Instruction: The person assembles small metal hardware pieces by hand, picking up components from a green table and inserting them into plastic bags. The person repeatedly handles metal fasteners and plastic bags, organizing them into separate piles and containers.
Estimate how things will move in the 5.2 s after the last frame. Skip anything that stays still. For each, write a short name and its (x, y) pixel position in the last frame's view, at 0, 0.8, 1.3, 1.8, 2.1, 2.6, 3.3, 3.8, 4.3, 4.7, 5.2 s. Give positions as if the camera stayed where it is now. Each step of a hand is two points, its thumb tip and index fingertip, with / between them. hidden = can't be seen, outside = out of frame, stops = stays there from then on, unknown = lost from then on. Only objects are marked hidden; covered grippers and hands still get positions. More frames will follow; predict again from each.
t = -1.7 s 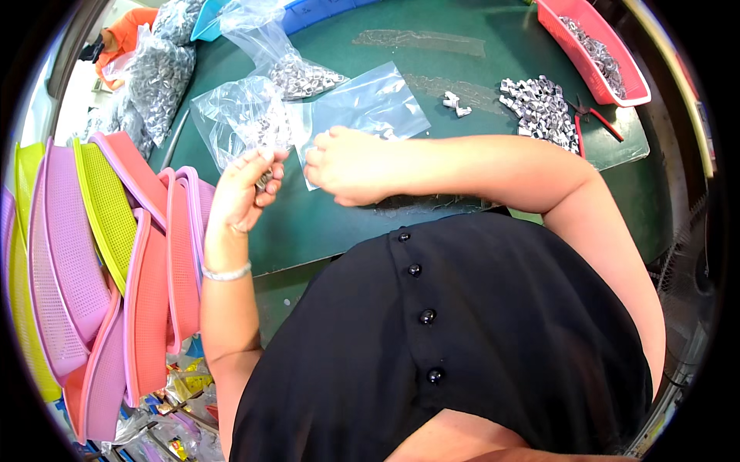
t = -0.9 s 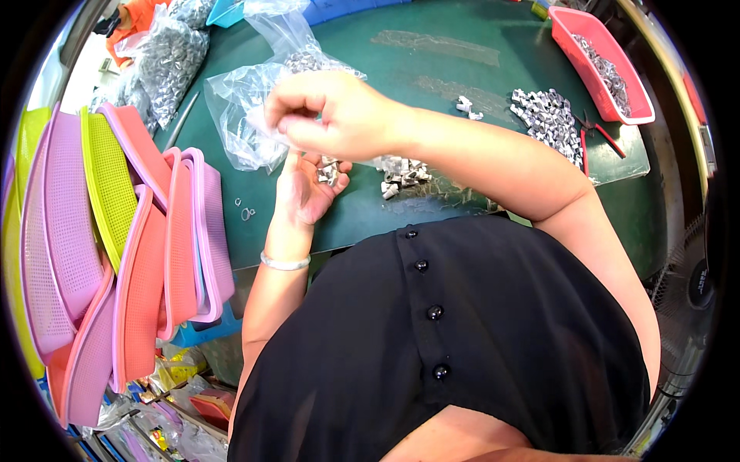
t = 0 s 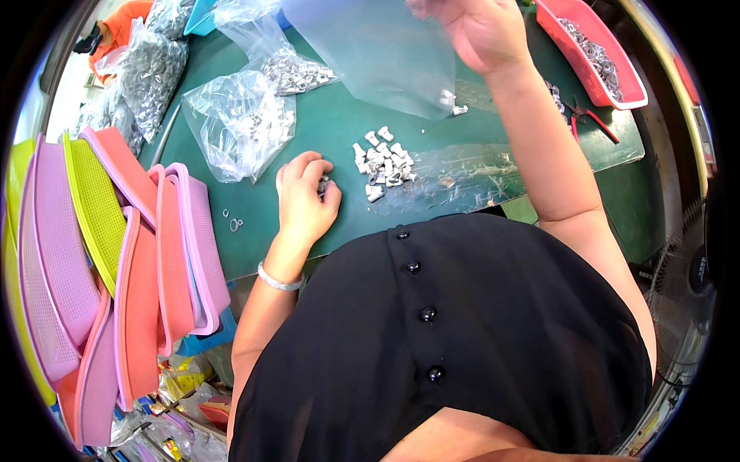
clear flat plastic bag: (376, 52) (357, 65) (374, 60) (365, 56) (378, 60) (380, 66) (410, 69) (397, 64) stops
small cluster of metal pieces: (453, 104) (449, 105) (451, 96) (453, 87) (425, 67) (410, 72) (386, 79) stops
left hand: (329, 182)/(328, 166) (307, 73)/(288, 52) (427, 65)/(394, 49) (396, 62)/(391, 67) (399, 64)/(395, 71) (375, 35)/(378, 39) (376, 33)/(373, 37) (377, 146)/(365, 133) (378, 138)/(372, 103) (376, 140)/(366, 86) (367, 145)/(358, 96)
right hand: outside (458, 114)/(439, 86) (454, 117)/(444, 106) (450, 89)/(440, 81) (415, 55)/(409, 54) (428, 53)/(401, 42) (467, 62)/(457, 45) (395, 133)/(386, 122) (399, 136)/(393, 124) stops

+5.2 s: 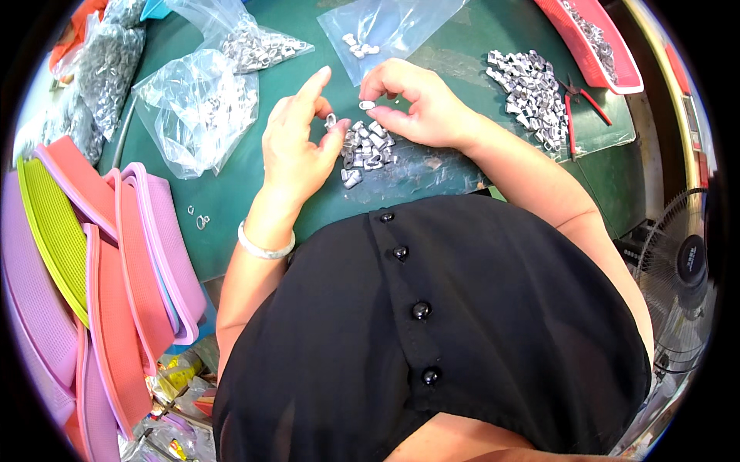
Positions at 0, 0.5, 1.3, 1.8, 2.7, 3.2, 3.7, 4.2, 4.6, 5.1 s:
small oval metal sleeve: (331, 120) (285, 144) hidden hidden hidden hidden hidden hidden hidden hidden
small oval metal sleeve: (367, 105) (384, 88) hidden hidden hidden hidden hidden hidden hidden hidden
small oval metal sleeve: hidden hidden (361, 128) (361, 117) (350, 116) hidden hidden hidden hidden hidden
small oval metal sleeve: hidden hidden hidden hidden hidden hidden (354, 130) (357, 129) (350, 123) (346, 116)
left hand: (340, 124)/(329, 70) (293, 148)/(287, 133) (325, 141)/(323, 128) (323, 136)/(316, 124) (347, 128)/(341, 110) (292, 146)/(297, 134) (334, 154)/(328, 140) (330, 150)/(329, 139) (330, 148)/(325, 138) (331, 138)/(325, 120)
right hand: (378, 109)/(373, 99) (386, 88)/(372, 82) (372, 126)/(366, 118) (370, 118)/(363, 107) (359, 120)/(343, 95) (359, 124)/(349, 118) (361, 131)/(352, 126) (367, 131)/(356, 122) (361, 124)/(336, 106) (354, 118)/(333, 95)

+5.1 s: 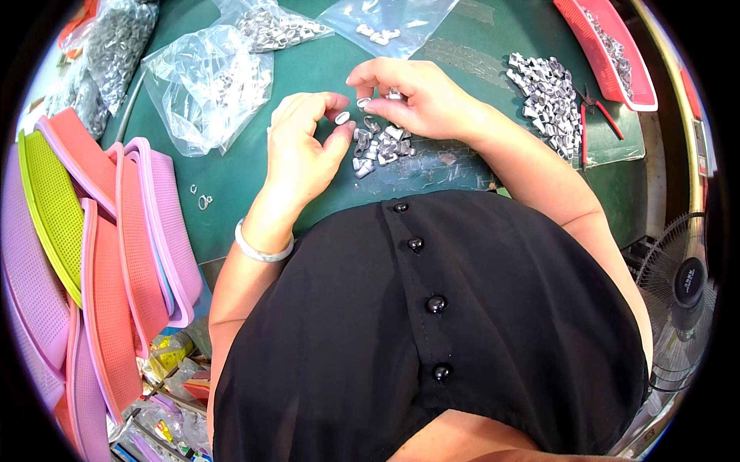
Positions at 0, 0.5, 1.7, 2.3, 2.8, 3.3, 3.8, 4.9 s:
clear flat plastic bag: (388, 18) (388, 18) (388, 18) (388, 18) (388, 18) (388, 18) outside (400, 5)
small cluster of metal pieces: (377, 35) (377, 35) (377, 35) (377, 35) (377, 35) (377, 35) (356, 34) hidden
small oval metal sleeve: (342, 118) (317, 114) (374, 94) (372, 84) (380, 74) outside hidden hidden
left hand: (345, 125)/(341, 105) (328, 119)/(302, 84) (376, 103)/(362, 51) (363, 73)/(363, 52) (371, 74)/(366, 49) (376, 63)/(360, 36) (424, 37)/(409, 24) (389, 44)/(376, 38)
right hand: (371, 106)/(352, 81) (334, 112)/(319, 98) (387, 91)/(372, 87) (385, 74)/(379, 91) (389, 77)/(380, 75) outside outside (470, 19)/(468, 19)

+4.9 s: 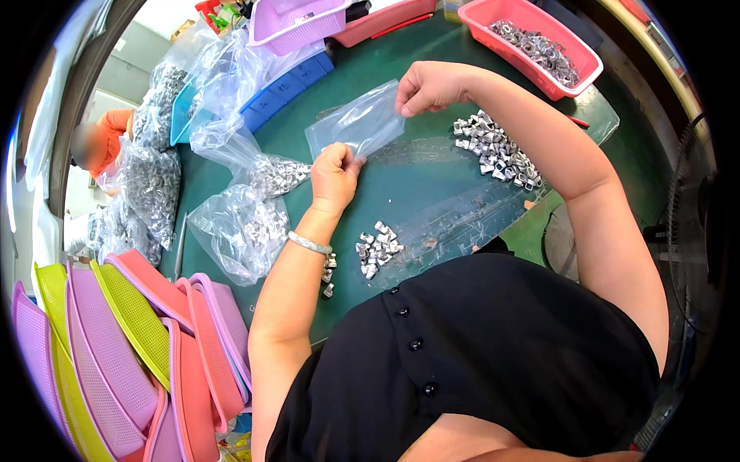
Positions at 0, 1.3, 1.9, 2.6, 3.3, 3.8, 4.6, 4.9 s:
clear flat plastic bag: (356, 125) (360, 130) (343, 148) (345, 156) stops
left hand: (362, 161)/(350, 161) (365, 163)/(350, 162) (364, 162)/(350, 122) (366, 243)/(361, 225) (370, 236)/(364, 229) (360, 234)/(361, 215) (343, 230)/(358, 213) (342, 226)/(358, 215)
right hand: (407, 115)/(407, 114) (407, 112)/(395, 117) (372, 147)/(347, 140) (388, 222)/(375, 211) (387, 221)/(368, 207) (385, 218)/(365, 205) (383, 222)/(366, 211) (384, 215)/(367, 202)

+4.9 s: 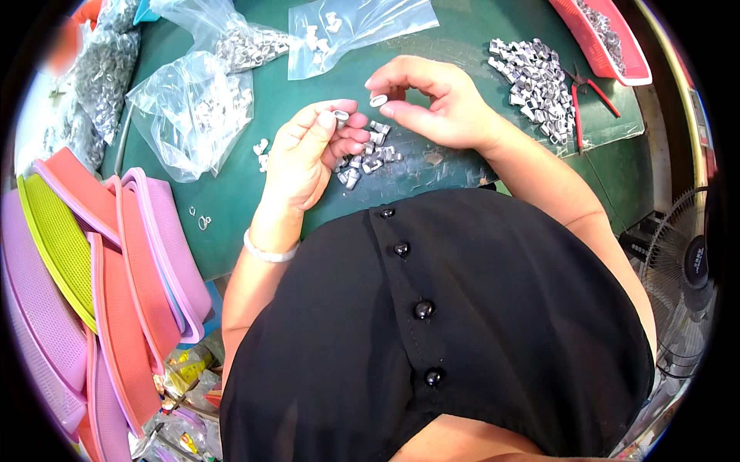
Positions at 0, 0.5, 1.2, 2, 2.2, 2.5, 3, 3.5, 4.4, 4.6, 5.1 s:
clear flat plastic bag: (356, 28) (356, 28) (356, 28) (355, 25) (350, 23) (361, 50) stops
small oval metal sleeve: (340, 115) (354, 116) (366, 110) hidden hidden hidden hidden hidden hidden hidden hidden
left hand: (327, 112)/(350, 104) (337, 104)/(359, 99) (341, 95)/(368, 86) (323, 108)/(337, 96) (303, 117)/(311, 99) (323, 143)/(326, 121) (368, 151)/(368, 131) (377, 146)/(370, 132) (377, 146)/(379, 127) (380, 144)/(382, 114) (384, 148)/(379, 99)
right hand: (388, 110)/(371, 87) (388, 111)/(370, 85) (388, 109)/(364, 96) (428, 1)/outside (403, 6)/outside (412, 56)/(393, 39) (397, 139)/(387, 128) (397, 128)/(386, 118) (414, 134)/(388, 102) (415, 141)/(387, 108) (414, 144)/(393, 104)

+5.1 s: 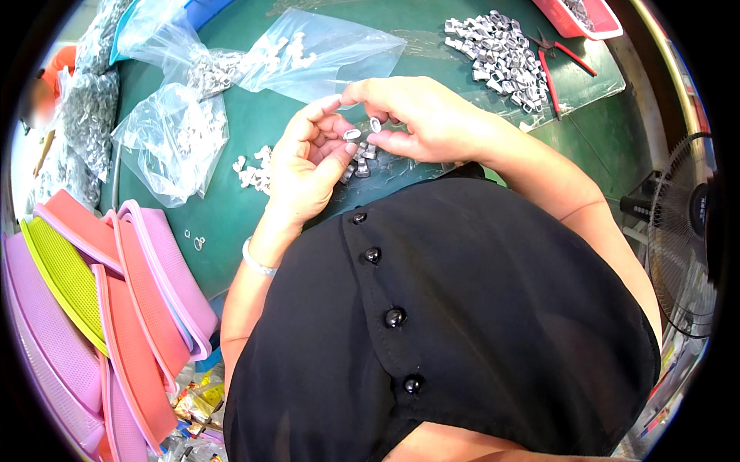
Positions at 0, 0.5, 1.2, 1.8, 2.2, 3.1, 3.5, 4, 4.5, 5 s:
small oval metal sleeve: (351, 135) (347, 133) (337, 134) (336, 134) (337, 134) (323, 136) hidden hidden hidden hidden
small oval metal sleeve: (375, 125) (373, 126) (363, 125) (357, 129) (358, 129) (355, 131) (312, 140) hidden hidden hidden
left hand: (351, 147)/(338, 100) (348, 145)/(328, 93) (344, 146)/(322, 97) (345, 147)/(324, 99) (345, 146)/(330, 104) (337, 148)/(331, 118) (318, 147)/(311, 132) (276, 167)/(265, 157) (328, 168)/(318, 158) (323, 167)/(308, 162)
right hand: (378, 137)/(349, 102) (376, 138)/(362, 113) (371, 128)/(337, 96) (370, 132)/(329, 101) (368, 132)/(330, 106) (366, 133)/(334, 105) (339, 134)/(308, 120) (336, 144)/(319, 135) (334, 144)/(330, 135) (338, 142)/(324, 133)

